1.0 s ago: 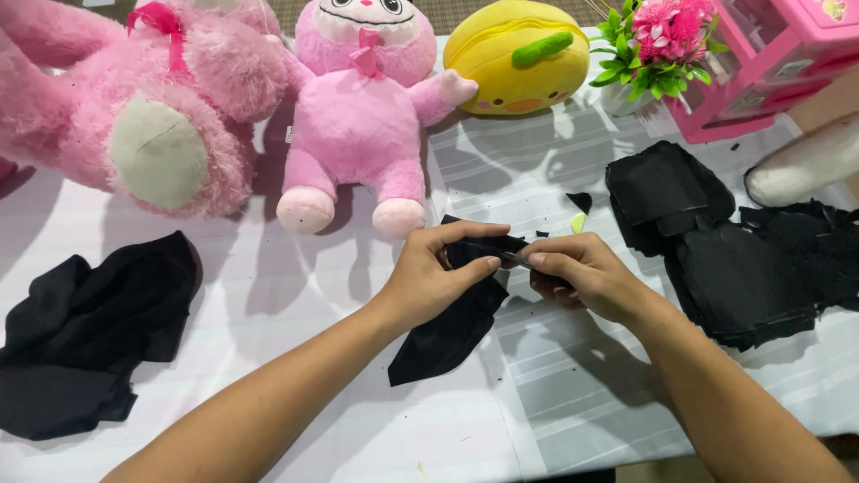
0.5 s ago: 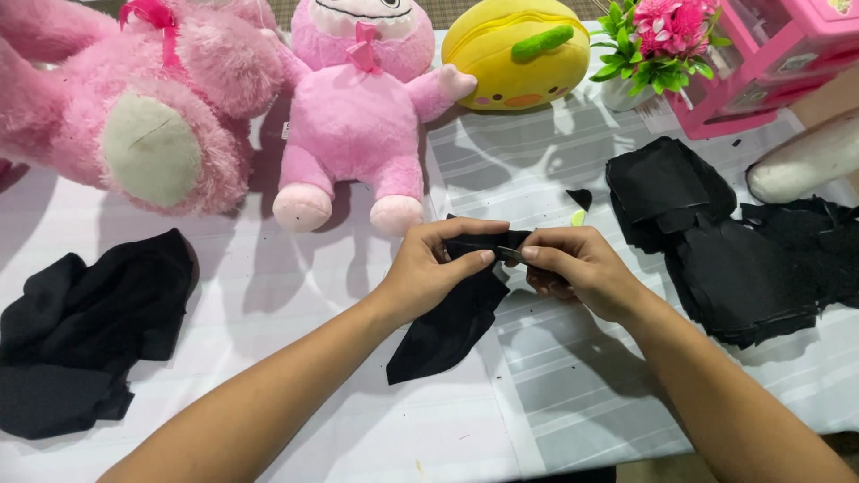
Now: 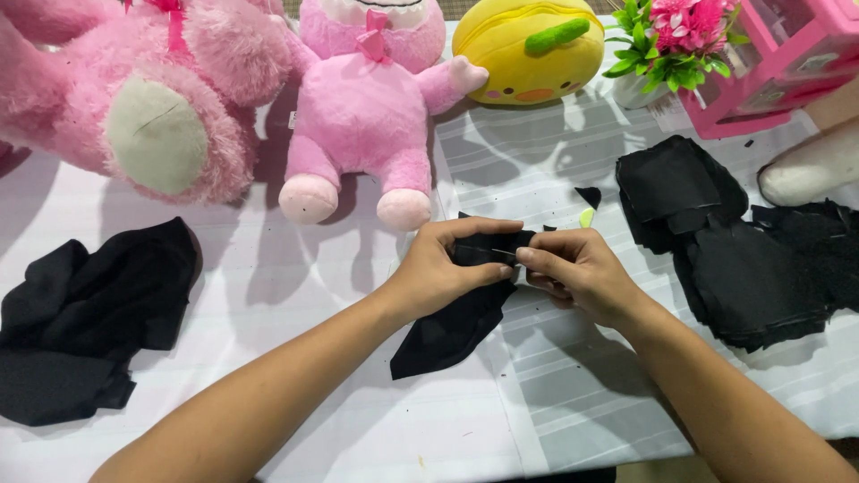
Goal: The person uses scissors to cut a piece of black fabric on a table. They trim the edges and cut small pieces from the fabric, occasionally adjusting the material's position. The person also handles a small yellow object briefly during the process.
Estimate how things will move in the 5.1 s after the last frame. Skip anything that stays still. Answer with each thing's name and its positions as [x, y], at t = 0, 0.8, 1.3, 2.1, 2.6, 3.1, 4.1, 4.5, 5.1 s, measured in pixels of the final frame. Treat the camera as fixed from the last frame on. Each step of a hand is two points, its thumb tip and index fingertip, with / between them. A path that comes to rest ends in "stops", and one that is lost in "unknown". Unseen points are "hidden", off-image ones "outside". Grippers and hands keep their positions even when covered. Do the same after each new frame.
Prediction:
small metal thread scissors: [513, 254] [510, 254] [507, 255] [510, 257] [509, 259] [508, 260] [564, 219] [541, 241] [521, 247]
left hand: [511, 270]/[519, 219] [512, 272]/[519, 214] [514, 275]/[522, 217] [507, 268]/[522, 219] [506, 271]/[524, 224] [506, 274]/[523, 222] [499, 248]/[515, 221] [495, 243]/[507, 213] [503, 253]/[514, 213]
right hand: [523, 252]/[522, 277] [523, 254]/[529, 278] [518, 255]/[527, 282] [523, 257]/[530, 280] [521, 260]/[534, 285] [521, 262]/[534, 286] [546, 222]/[545, 223] [556, 242]/[531, 255] [533, 246]/[529, 276]

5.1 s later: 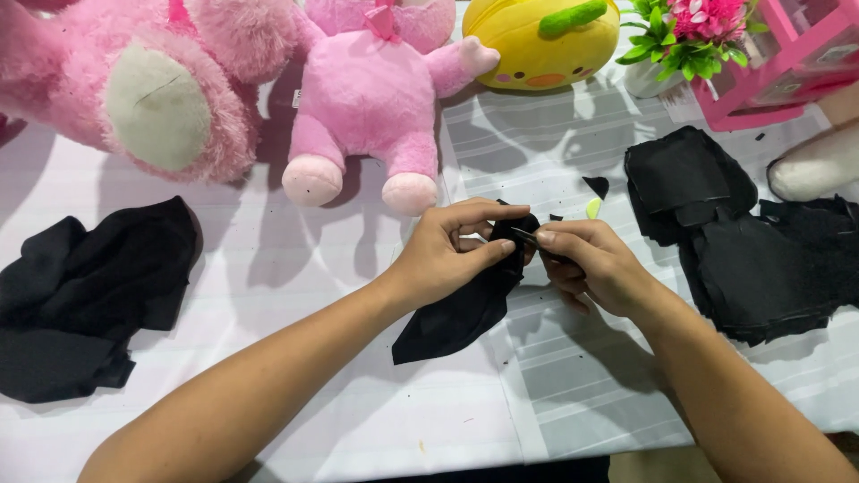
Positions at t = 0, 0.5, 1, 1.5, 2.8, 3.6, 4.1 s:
small metal thread scissors: [529, 236] [524, 235] [525, 236] [521, 238] [617, 183] [546, 227] [558, 247]
tapered black fabric piece: [463, 309] [462, 311] [463, 312] [462, 313] [467, 336] [456, 335] [453, 326]
small black fabric offcut: hidden hidden hidden hidden [570, 194] [508, 227] [496, 256]
left hand: [512, 242]/[524, 202] [520, 251]/[531, 206] [520, 255]/[532, 207] [521, 256]/[532, 207] [526, 281]/[536, 277] [406, 427]/[398, 383] [417, 415]/[437, 383]
right hand: [541, 236]/[536, 267] [534, 236]/[542, 271] [534, 236]/[549, 272] [529, 238]/[550, 274] [600, 177]/[584, 193] [529, 231]/[525, 230] [542, 276]/[529, 271]

